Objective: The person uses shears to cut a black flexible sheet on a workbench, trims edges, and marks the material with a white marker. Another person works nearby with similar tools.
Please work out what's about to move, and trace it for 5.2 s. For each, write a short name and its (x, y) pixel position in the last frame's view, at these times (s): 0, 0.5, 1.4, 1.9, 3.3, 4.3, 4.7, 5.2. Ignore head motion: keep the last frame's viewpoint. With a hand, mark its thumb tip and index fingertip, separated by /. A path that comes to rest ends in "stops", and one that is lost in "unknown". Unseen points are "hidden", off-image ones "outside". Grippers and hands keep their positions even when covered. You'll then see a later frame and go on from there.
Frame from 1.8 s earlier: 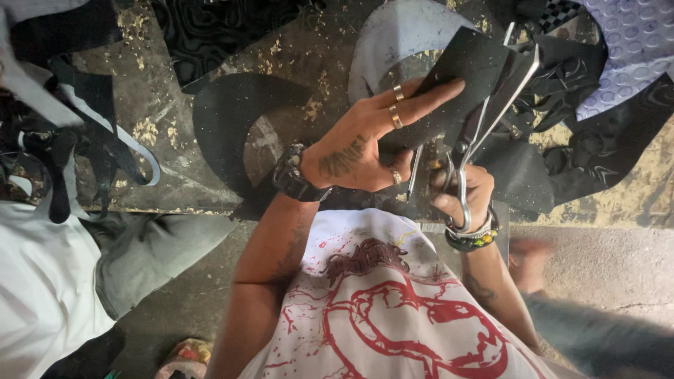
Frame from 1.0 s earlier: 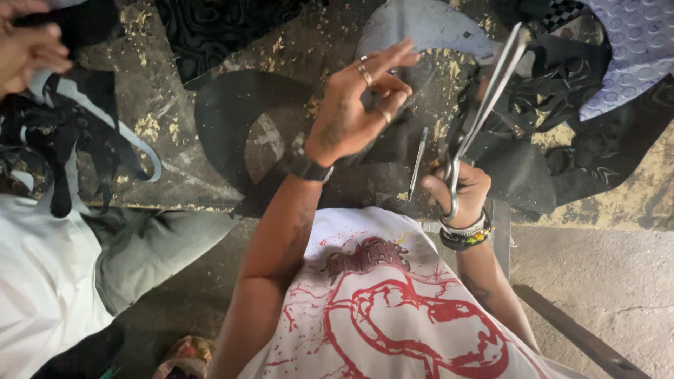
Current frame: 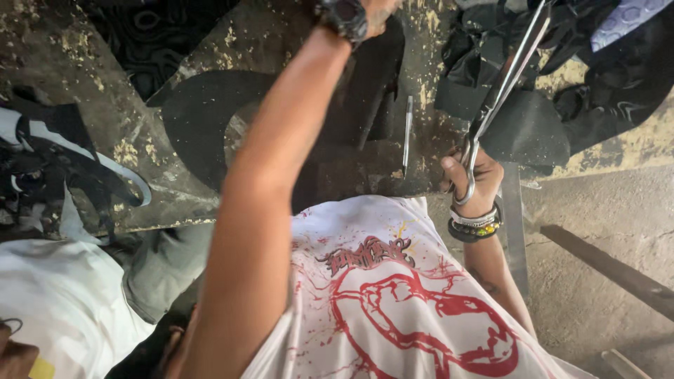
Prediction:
large metal shears: (482, 121) (473, 97) (461, 96) (454, 100) (443, 106) (454, 110) stops
plain black sheet piece: hidden hidden hidden (284, 93) (383, 26) (374, 40) (391, 26) (411, 24)
right hand: (447, 157)/(449, 163) (443, 131)/(447, 140) (434, 136)/(439, 141) (428, 139)/(434, 145) (420, 176)/(417, 158) (423, 164)/(435, 160) (423, 166)/(436, 162) (420, 160)/(431, 156)

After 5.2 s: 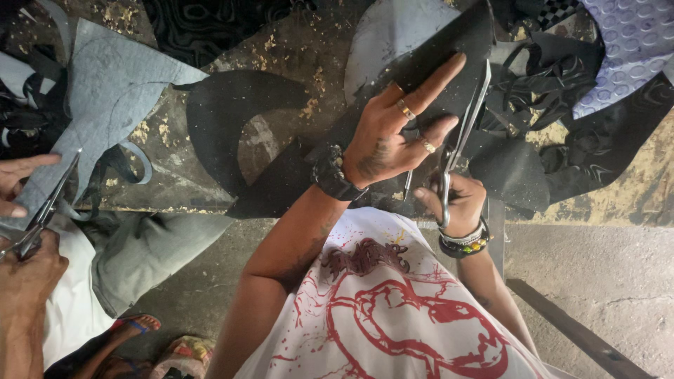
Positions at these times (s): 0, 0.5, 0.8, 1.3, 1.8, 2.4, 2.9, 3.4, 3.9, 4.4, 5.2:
large metal shears: (455, 151) (462, 149) (455, 152) (459, 153) (463, 157) (465, 166) (466, 166) (481, 168) (465, 158) (455, 163) (457, 171)
plain black sheet piece: (442, 63) (441, 58) (447, 65) (468, 63) (473, 75) (473, 62) (464, 66) (462, 65) (427, 51) (426, 118) (418, 71)
left hand: (455, 126)/(456, 67) (448, 134)/(457, 73) (451, 115)/(455, 71) (454, 127)/(450, 65) (450, 109)/(460, 65) (455, 124)/(441, 49) (441, 129)/(418, 60) (443, 112)/(421, 33) (396, 67)/(393, 41) (383, 109)/(403, 113) (430, 127)/(431, 98)
right hand: (418, 189)/(428, 187) (424, 189)/(434, 182) (419, 189)/(429, 185) (420, 190)/(431, 190) (427, 196)/(438, 195) (429, 200)/(440, 197) (426, 200)/(438, 195) (439, 198)/(451, 195) (428, 196)/(441, 193) (424, 198)/(434, 199) (428, 208)/(435, 203)

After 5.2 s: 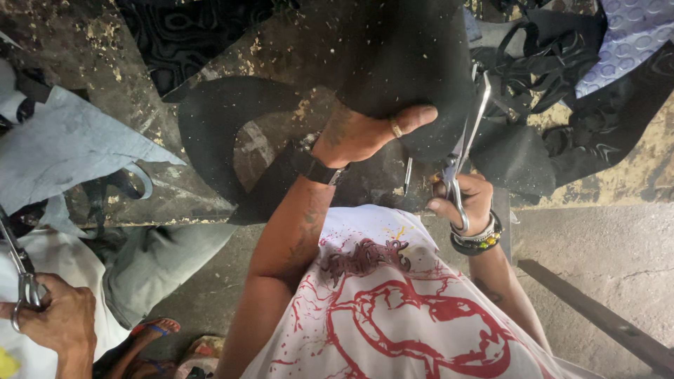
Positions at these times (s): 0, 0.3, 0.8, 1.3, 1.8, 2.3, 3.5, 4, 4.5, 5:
large metal shears: (458, 160) (456, 159) (458, 161) (466, 160) (462, 156) (469, 148) (465, 155) (465, 154) (466, 156) (473, 154)
plain black sheet piece: (409, 63) (403, 64) (408, 65) (417, 57) (416, 55) (414, 57) (421, 62) (424, 61) (429, 66) (447, 80)
left hand: (426, 120)/(425, 90) (422, 123)/(423, 95) (422, 128)/(420, 114) (424, 124)/(433, 103) (429, 114)/(431, 78) (433, 113)/(434, 83) (418, 131)/(433, 118) (419, 138)/(436, 126) (415, 131)/(436, 120) (434, 152)/(431, 85)
right hand: (431, 200)/(438, 194) (429, 201)/(438, 200) (430, 200)/(440, 198) (435, 200)/(445, 193) (438, 206)/(442, 178) (442, 194)/(449, 172) (448, 208)/(448, 189) (441, 198)/(452, 186) (435, 191)/(454, 190) (445, 191)/(455, 180)

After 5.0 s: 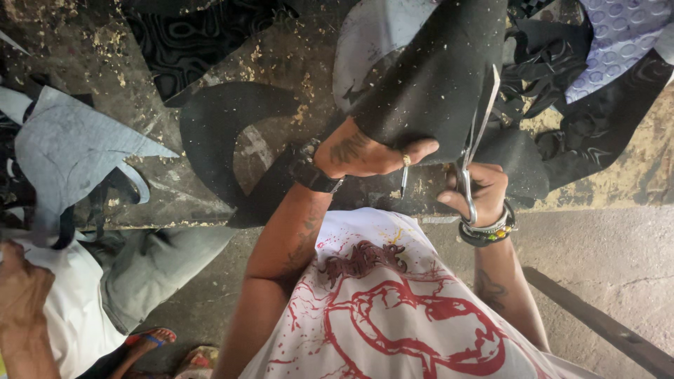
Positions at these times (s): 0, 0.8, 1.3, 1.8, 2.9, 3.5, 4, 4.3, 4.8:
large metal shears: (468, 158) (473, 157) (472, 157) (466, 158) (452, 157) (457, 154) (462, 158) (459, 162) (457, 148)
plain black sheet piece: (440, 84) (439, 102) (430, 112) (421, 79) (417, 78) stops
left hand: (429, 154)/(425, 90) (412, 162)/(416, 114) (407, 175)/(417, 133) (396, 91)/(378, 57) (413, 109)/(399, 58) (418, 120)/(411, 72) (415, 122)/(417, 73) (415, 118)/(403, 57) (418, 129)/(413, 67)
right hand: (441, 194)/(450, 184) (445, 194)/(463, 187) (446, 193)/(463, 185) (437, 187)/(456, 186) (435, 208)/(434, 190) (432, 197)/(440, 187) (436, 193)/(451, 192) (439, 207)/(446, 189) (437, 194)/(444, 179)

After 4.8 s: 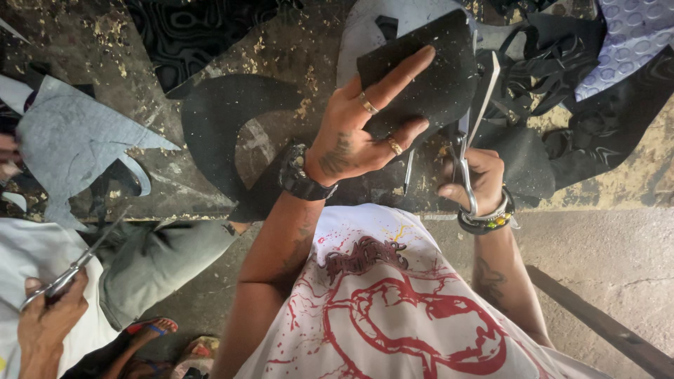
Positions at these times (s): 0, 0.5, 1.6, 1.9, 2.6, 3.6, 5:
large metal shears: (462, 145) (464, 150) (460, 152) (463, 150) (460, 153) (462, 150) (504, 134)
plain black sheet piece: (421, 76) (423, 85) (440, 77) (457, 78) (460, 68) (447, 104) (424, 124)
left hand: (424, 126)/(421, 61) (418, 130)/(425, 74) (428, 132)/(445, 72) (432, 148)/(454, 89) (442, 130)/(449, 67) (416, 151)/(449, 82) (410, 164)/(440, 111)
right hand: (440, 192)/(448, 176) (435, 187)/(454, 183) (427, 190)/(443, 184) (431, 188)/(445, 183) (425, 188)/(441, 185) (427, 184)/(444, 182) (464, 166)/(474, 173)

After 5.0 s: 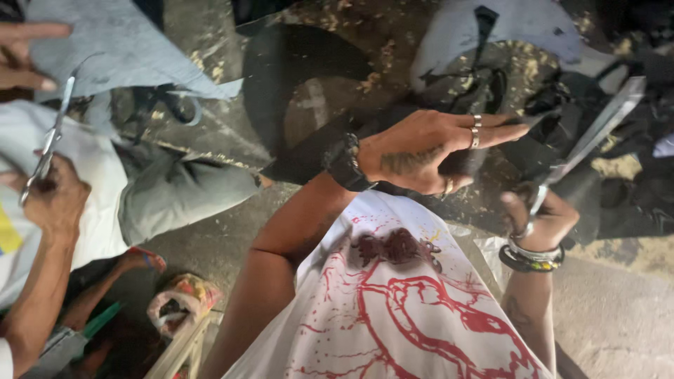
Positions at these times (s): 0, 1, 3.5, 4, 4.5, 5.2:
large metal shears: (560, 171) (557, 163) (556, 186) stops
plain black sheet piece: (495, 137) (338, 87) (373, 75) stops
left hand: (459, 173)/(517, 127) (307, 80)/(295, 72) outside unknown
right hand: (507, 191)/(514, 201) (518, 178)/(518, 192) (530, 197)/(526, 204) (531, 202)/(527, 213) stops

